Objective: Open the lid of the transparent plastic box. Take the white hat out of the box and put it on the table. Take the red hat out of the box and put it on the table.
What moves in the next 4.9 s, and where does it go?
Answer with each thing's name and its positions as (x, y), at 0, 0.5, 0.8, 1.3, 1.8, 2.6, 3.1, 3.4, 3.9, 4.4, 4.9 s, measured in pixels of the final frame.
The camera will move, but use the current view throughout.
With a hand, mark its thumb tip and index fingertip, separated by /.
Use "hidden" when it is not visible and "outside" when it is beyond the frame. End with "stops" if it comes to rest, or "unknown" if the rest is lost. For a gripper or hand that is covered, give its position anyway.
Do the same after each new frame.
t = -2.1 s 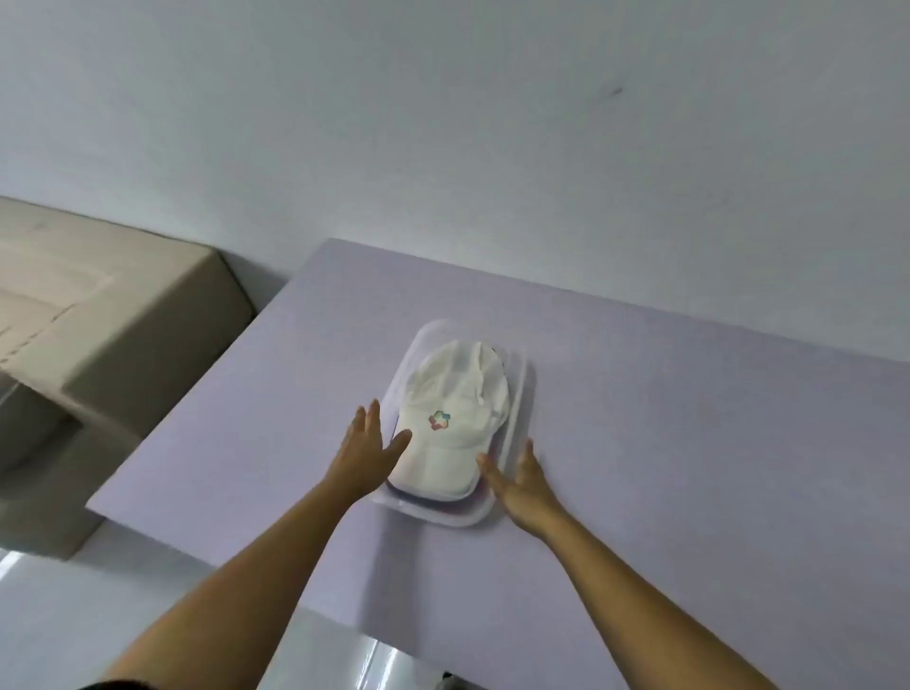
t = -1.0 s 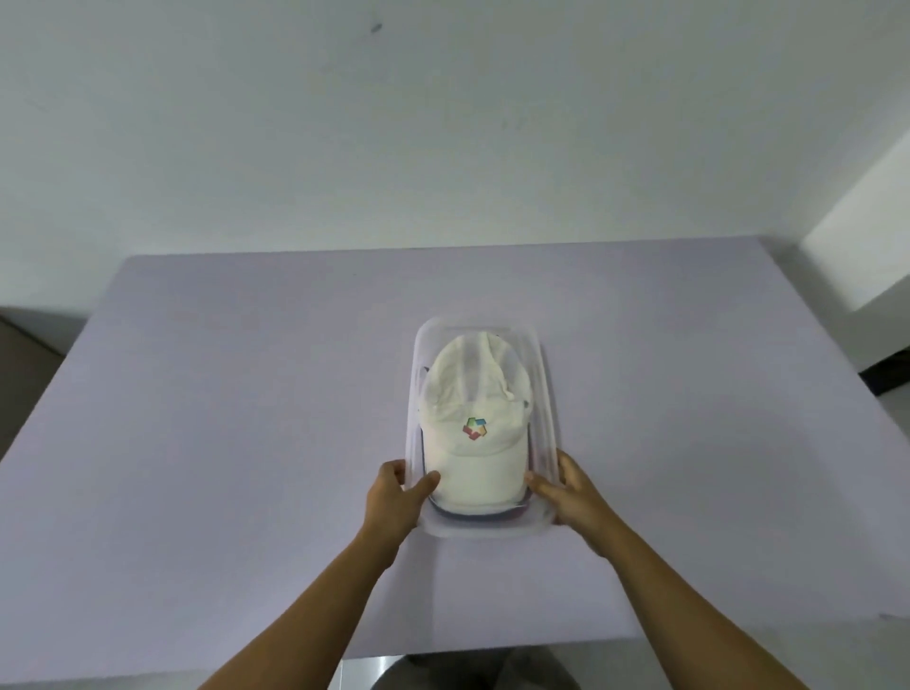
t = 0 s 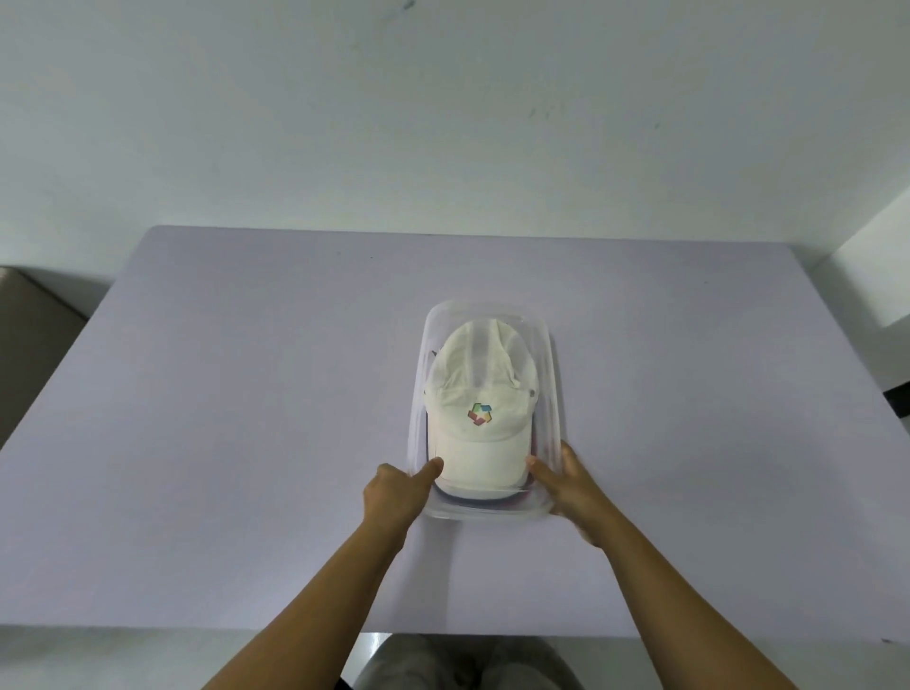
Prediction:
transparent plastic lid: (485, 408) (456, 365) (334, 374) (352, 415) stops
white cap with colorful logo: (481, 407) (481, 407) (481, 407) (481, 407) (481, 407) (492, 347) (595, 335) (587, 315) (597, 309) stops
red cap with black patch: hidden hidden hidden hidden hidden (477, 424) (477, 424) (477, 424) (477, 424) (477, 385) (565, 332)
left hand: (438, 454)/(415, 486) (402, 432)/(378, 410) (263, 440)/(254, 412) (309, 476)/(292, 445) (355, 435)/(329, 401) (412, 412)/(409, 402) (416, 408)/(409, 401) (417, 407)/(409, 400) (413, 407)/(411, 400) (397, 392)/(392, 388) (506, 313)/(530, 332)
right hand: (527, 451)/(551, 435) (551, 439)/(550, 434) (541, 483)/(556, 431) (539, 477)/(554, 427) (503, 484)/(489, 416) (545, 395)/(524, 332) (632, 390)/(606, 345) (621, 377)/(601, 327) (485, 502)/(457, 441) (519, 442)/(485, 390) (607, 405)/(643, 336)

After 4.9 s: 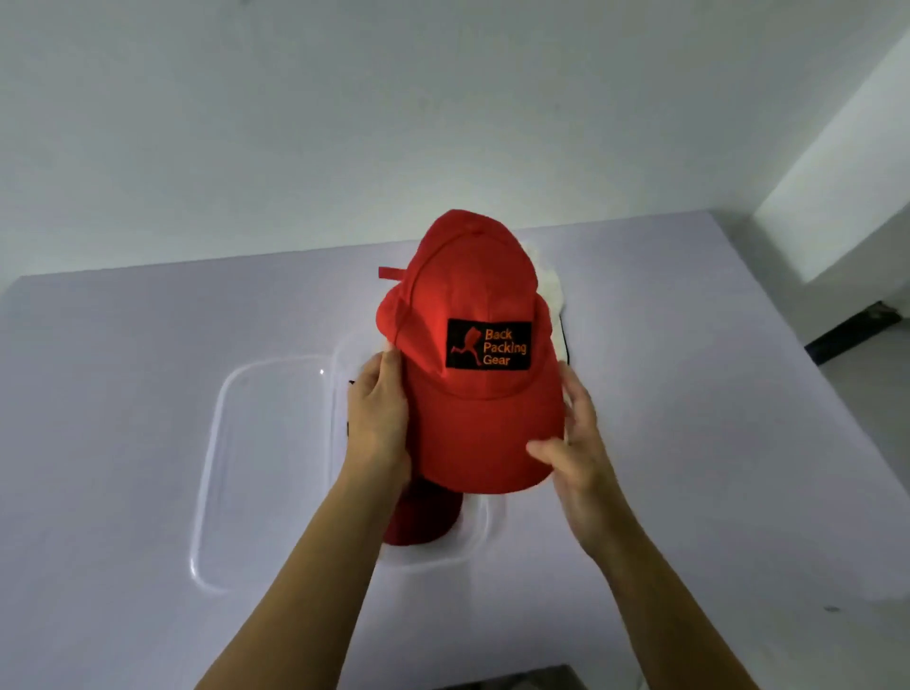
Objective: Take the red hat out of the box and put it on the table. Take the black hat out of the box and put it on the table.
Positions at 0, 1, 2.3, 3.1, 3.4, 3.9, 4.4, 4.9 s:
red cap with black patch: (475, 351) (649, 412) (662, 411) stops
black cap with maroon brim: (422, 509) (422, 509) (398, 415) (588, 440) (567, 440) (553, 430) (552, 436) (579, 419)
left hand: (398, 348)/(427, 366) (630, 440)/(621, 409) (371, 424)/(371, 407) (598, 441)/(571, 443) (575, 446)/(549, 450) (561, 485)/(527, 439) (568, 527)/(572, 450) (589, 477)/(583, 415)
right hand: (510, 446)/(544, 358) (689, 433)/(710, 419) (429, 381)/(421, 369) (634, 422)/(623, 388) (608, 460)/(602, 410) (604, 498)/(586, 420) (593, 505)/(609, 436) (600, 475)/(614, 414)

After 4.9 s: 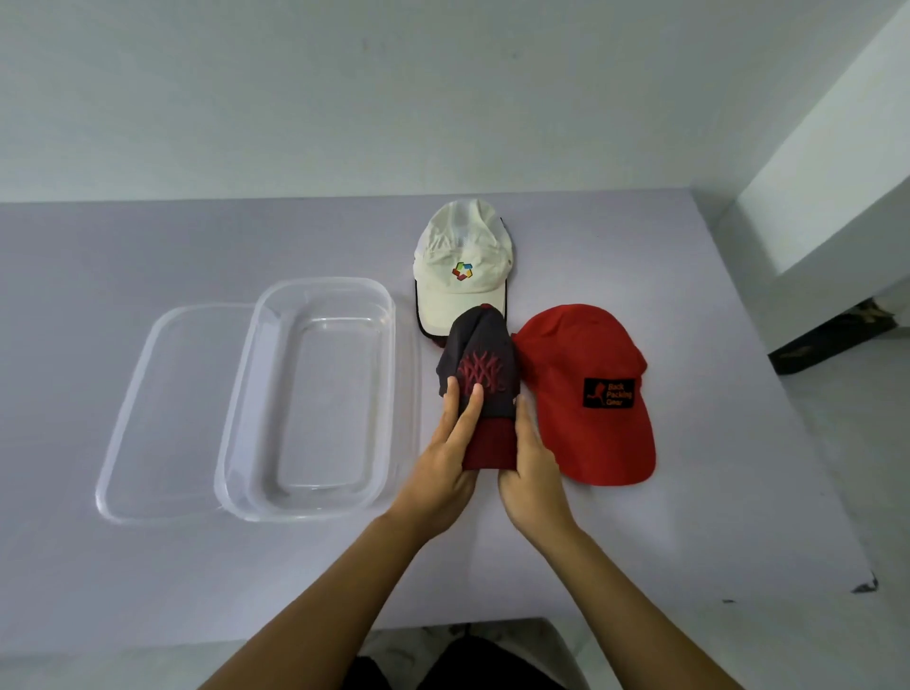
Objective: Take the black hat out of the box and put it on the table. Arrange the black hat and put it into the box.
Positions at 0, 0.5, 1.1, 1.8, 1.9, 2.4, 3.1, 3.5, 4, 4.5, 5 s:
black cap with maroon brim: (481, 386) (492, 381) (487, 367) (493, 368) (491, 366) (495, 379) (463, 408) (481, 440) (496, 443) (479, 452) (483, 438)
left hand: (480, 444)/(475, 380) (471, 440)/(472, 375) (472, 419)/(484, 359) (466, 426)/(477, 355) (467, 423)/(466, 354) (435, 453)/(425, 353) (428, 331)/(455, 325) (458, 341)/(478, 335) (472, 332)/(472, 359) (461, 365)/(449, 391) (441, 360)/(443, 386)
right hand: (494, 443)/(517, 383) (527, 444)/(541, 379) (501, 427)/(534, 362) (506, 421)/(533, 357) (506, 421)/(530, 351) (512, 428)/(537, 361) (548, 407)/(559, 353) (538, 364)/(513, 357) (540, 358)/(522, 365) (510, 393)/(507, 400) (503, 378)/(503, 380)

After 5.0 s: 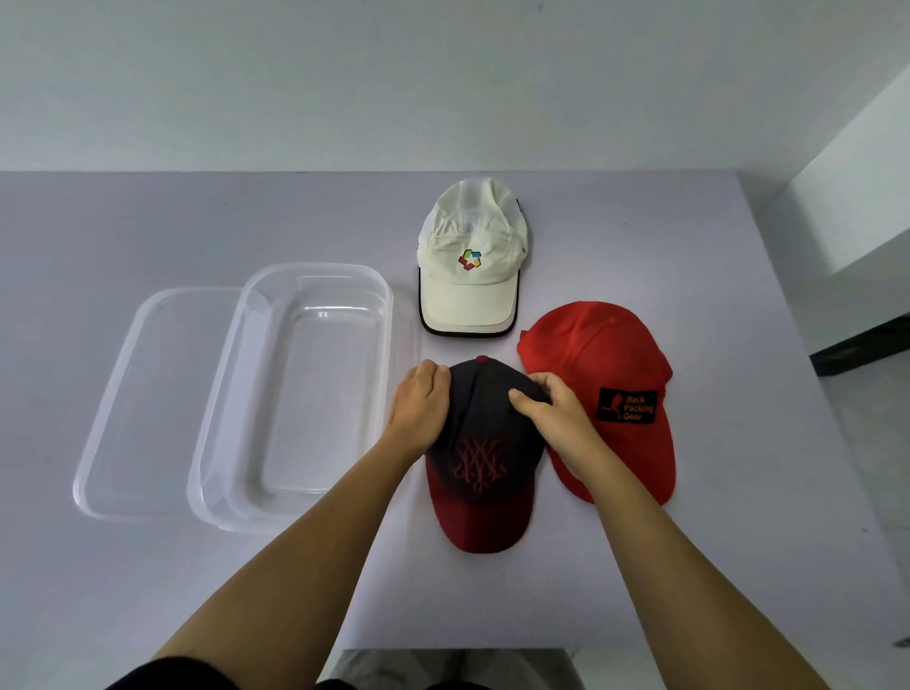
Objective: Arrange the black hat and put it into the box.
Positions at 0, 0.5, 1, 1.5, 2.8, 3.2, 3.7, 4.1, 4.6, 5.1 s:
red cap with black patch: (604, 400) (604, 400) (604, 400) (604, 400) (662, 348) (625, 329) (634, 318) (628, 328) (635, 359) (620, 376)
black cap with maroon brim: (483, 452) (479, 453) (471, 447) (465, 442) stops
left hand: (441, 363)/(442, 391) (438, 362)/(438, 389) (428, 359)/(431, 381) (428, 333)/(435, 322) (575, 310)/(608, 348) (571, 317)/(602, 343) (598, 309)/(626, 329) (576, 309)/(609, 332) (580, 364)/(609, 384) (571, 368)/(589, 395)
right hand: (510, 385)/(510, 387) (529, 371)/(514, 403) (512, 371)/(506, 367) (576, 335)/(569, 318) (758, 359)/(709, 354) (726, 333)/(663, 337) (689, 318)/(635, 332) (718, 333)/(651, 348) (673, 379)/(626, 384) (714, 365)/(651, 381)

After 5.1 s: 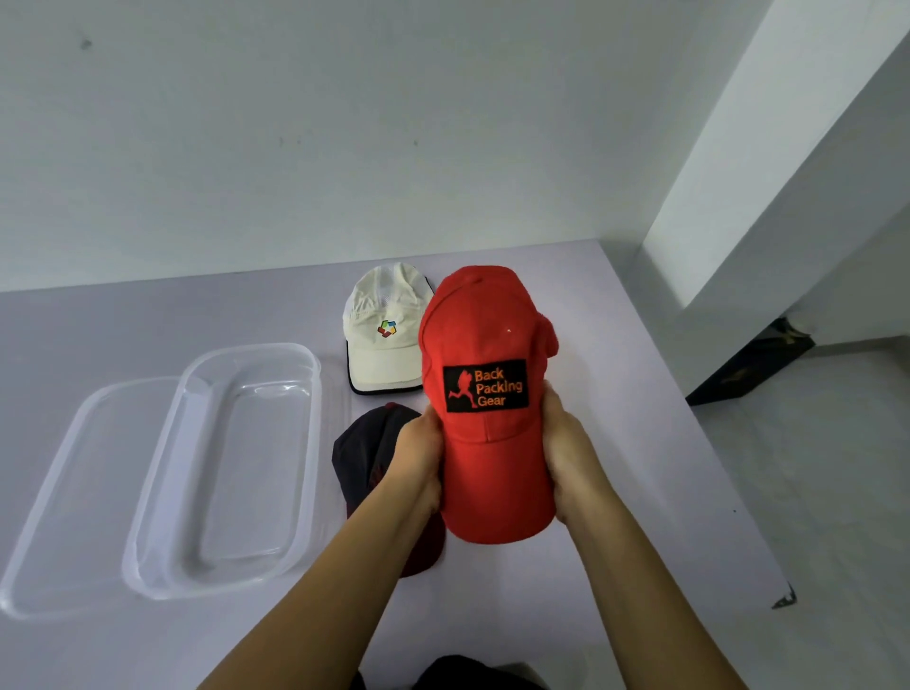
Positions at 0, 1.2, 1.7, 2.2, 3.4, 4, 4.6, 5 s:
red cap with black patch: (489, 400) (465, 454) (516, 435) (534, 474) (517, 471) stops
left hand: (451, 399)/(464, 417) (432, 322)/(436, 351) (480, 353)/(483, 372) (494, 395)/(493, 415) (483, 388)/(478, 407) (469, 416)/(471, 426) (474, 392)/(477, 399) (367, 355)/(375, 349)
right hand: (540, 378)/(501, 397) (522, 365)/(499, 381) (561, 372)/(557, 393) (554, 403)/(548, 411) (540, 395)/(545, 419) (561, 419)/(557, 432) (566, 405)/(566, 405) (455, 338)/(448, 334)

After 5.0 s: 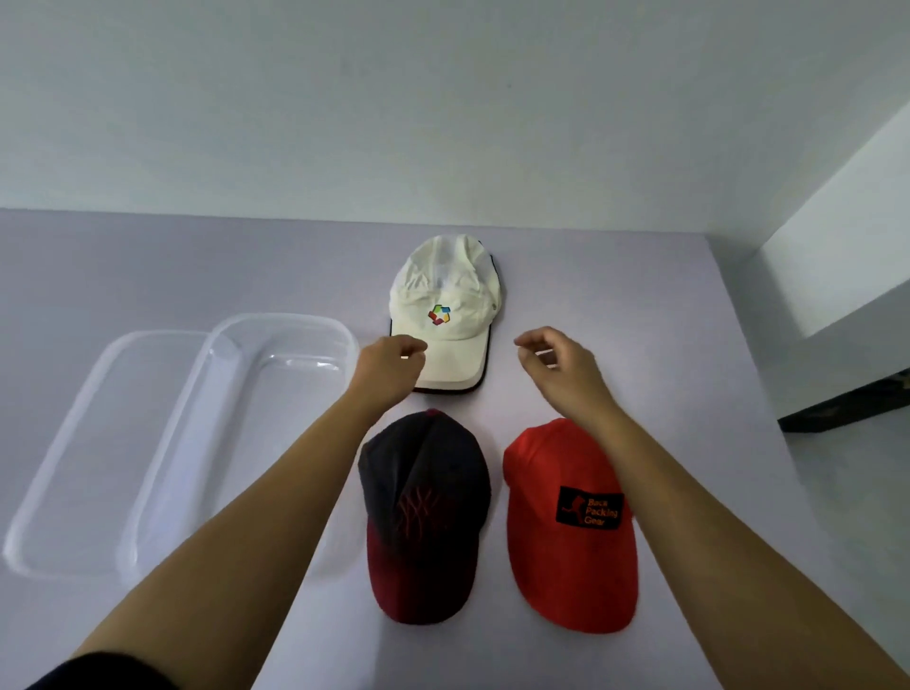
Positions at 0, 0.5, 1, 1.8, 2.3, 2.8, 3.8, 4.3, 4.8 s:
white cap with colorful logo: (444, 313) (443, 308) (457, 281) (416, 234) (417, 285) (410, 320) (389, 418) (378, 425) (386, 380)
left hand: (415, 353)/(424, 343) (408, 386)/(414, 343) (424, 343)/(443, 278) (405, 304)/(365, 240) (386, 368)/(365, 266) (324, 279)/(308, 208) (364, 287)/(360, 300) (392, 301)/(388, 314) (389, 250)/(394, 278)
right hand: (524, 349)/(516, 342) (457, 391)/(475, 331) (496, 342)/(509, 274) (423, 326)/(432, 264) (412, 357)/(437, 280) (432, 414)/(421, 318) (453, 322)/(466, 344) (461, 307)/(429, 329) (463, 353)/(421, 338)

